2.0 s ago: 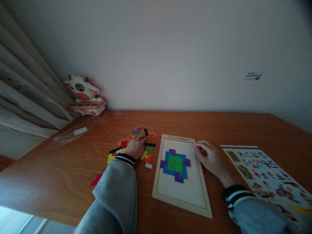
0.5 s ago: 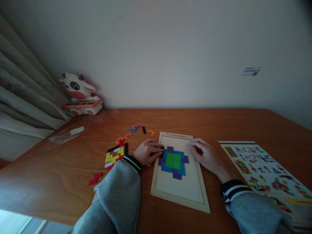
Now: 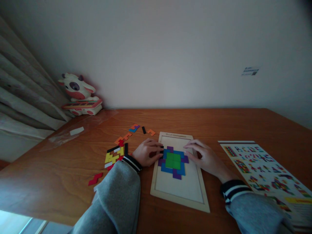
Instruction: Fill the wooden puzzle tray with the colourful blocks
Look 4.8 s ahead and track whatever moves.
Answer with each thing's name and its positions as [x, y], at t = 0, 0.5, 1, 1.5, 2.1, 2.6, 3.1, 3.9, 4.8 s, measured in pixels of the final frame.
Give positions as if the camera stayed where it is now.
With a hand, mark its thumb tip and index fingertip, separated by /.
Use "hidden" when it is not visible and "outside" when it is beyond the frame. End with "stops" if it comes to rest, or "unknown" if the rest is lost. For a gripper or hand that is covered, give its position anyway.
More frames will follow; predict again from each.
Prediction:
left hand: [162, 155]/[165, 151] [163, 162]/[165, 155] [163, 161]/[166, 156] [164, 164]/[165, 157] [164, 163]/[166, 156] [167, 168]/[168, 160] [167, 167]/[168, 159] [151, 142]/[155, 138] [146, 138]/[148, 136]
right hand: [187, 153]/[184, 150] [182, 170]/[177, 157] [182, 169]/[176, 157] [181, 168]/[177, 157] [180, 168]/[176, 157] [176, 178]/[171, 159] [175, 175]/[171, 163] [182, 154]/[178, 149] [187, 149]/[184, 146]

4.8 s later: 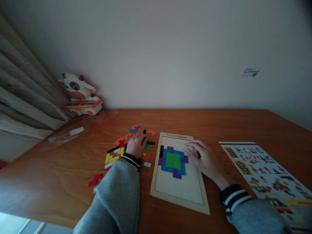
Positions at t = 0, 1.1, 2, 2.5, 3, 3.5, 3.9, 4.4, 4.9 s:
black bar block: [144, 132] [149, 134] [183, 146] [181, 146] [181, 145] [183, 146] [181, 147] [179, 150] [179, 150]
left hand: [147, 138]/[148, 136] [146, 137]/[148, 134] [156, 143]/[161, 141] [158, 145]/[164, 144] [158, 145]/[165, 144] [159, 146]/[165, 145] [159, 147]/[166, 146] [162, 149]/[166, 147] [170, 158]/[173, 153]
right hand: [188, 149]/[185, 146] [189, 148]/[187, 146] [190, 147]/[187, 147] [186, 151]/[182, 147] [186, 152]/[180, 147] [191, 150]/[183, 146] [189, 152]/[180, 148] [187, 154]/[178, 149] [181, 160]/[176, 151]

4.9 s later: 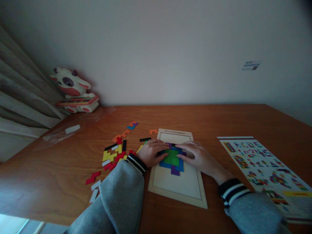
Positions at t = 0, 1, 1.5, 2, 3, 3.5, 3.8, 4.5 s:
black bar block: [145, 139] [146, 140] [145, 138] [171, 144] [163, 173] [162, 172] [164, 172] [163, 169]
left hand: [168, 154]/[171, 149] [146, 138]/[147, 136] [147, 139]/[148, 136] [165, 146]/[161, 137] [162, 143]/[161, 147] [166, 158]/[165, 148] [163, 174]/[165, 148] [164, 159]/[164, 149]
right hand: [179, 156]/[175, 147] [183, 149]/[179, 144] [188, 143]/[184, 140] [182, 149]/[179, 143] [172, 178]/[164, 176] [179, 170]/[175, 163] [182, 175]/[177, 168] [181, 175]/[174, 169]

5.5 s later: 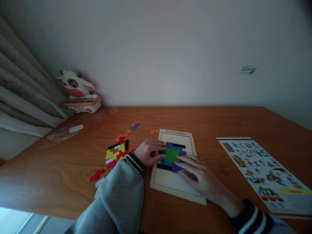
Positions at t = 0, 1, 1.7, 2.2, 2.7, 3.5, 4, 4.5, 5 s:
black bar block: [127, 145] [127, 145] [127, 145] [130, 145] [133, 141] [184, 165] [190, 167] [186, 167] [185, 166]
left hand: [164, 157]/[166, 150] [137, 134]/[137, 131] [119, 173]/[115, 152] [126, 145]/[134, 144] [129, 142]/[135, 142] [180, 165]/[183, 165] [163, 159]/[166, 154] [161, 163]/[164, 152] [161, 166]/[167, 154]
right hand: [181, 172]/[175, 164] [185, 167]/[179, 160] [184, 171]/[179, 162] [185, 169]/[180, 162] [188, 165]/[183, 159] [188, 171]/[185, 162] [196, 171]/[190, 169] [192, 175]/[184, 166] [185, 165]/[180, 152]

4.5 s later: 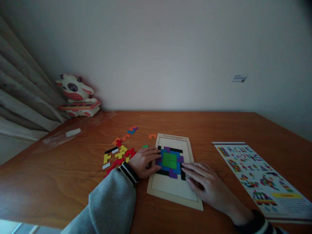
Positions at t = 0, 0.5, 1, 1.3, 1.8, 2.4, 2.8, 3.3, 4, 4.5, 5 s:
black bar block: [162, 173] [162, 173] [164, 173] [166, 178] [165, 176] [165, 176] [165, 175] [165, 175] [165, 175] [163, 174] [163, 174]
black bar block: [183, 172] [182, 171] [183, 172] [184, 174] [185, 174] [186, 177] [185, 176] [184, 176] [183, 179] stops
left hand: [159, 168]/[162, 157] [158, 171]/[164, 158] [160, 173]/[166, 161] [162, 176]/[166, 162] [160, 172]/[167, 162] [162, 173]/[167, 162] [162, 173]/[167, 161] [162, 172]/[166, 161] [160, 171]/[165, 159] [159, 170]/[165, 156] [160, 170]/[167, 161]
right hand: [189, 180]/[181, 171] [183, 170]/[178, 156] [179, 172]/[173, 160] [180, 173]/[174, 162] [179, 179]/[173, 165] [182, 175]/[176, 157] [185, 171]/[181, 153] [186, 166]/[180, 161] [181, 179]/[173, 172] [178, 182]/[170, 171] [177, 183]/[169, 169]

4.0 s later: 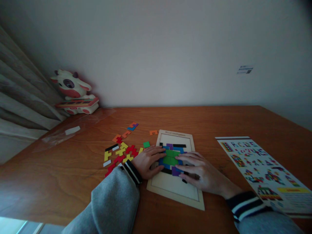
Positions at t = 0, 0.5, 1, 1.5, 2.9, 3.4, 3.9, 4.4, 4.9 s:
right hand: [183, 176]/[175, 168] [181, 178]/[172, 168] [180, 180]/[171, 166] [178, 179]/[170, 167] [181, 173]/[173, 164] [180, 177]/[172, 161] [179, 170]/[171, 156] [173, 156]/[167, 145] [181, 158]/[176, 147]

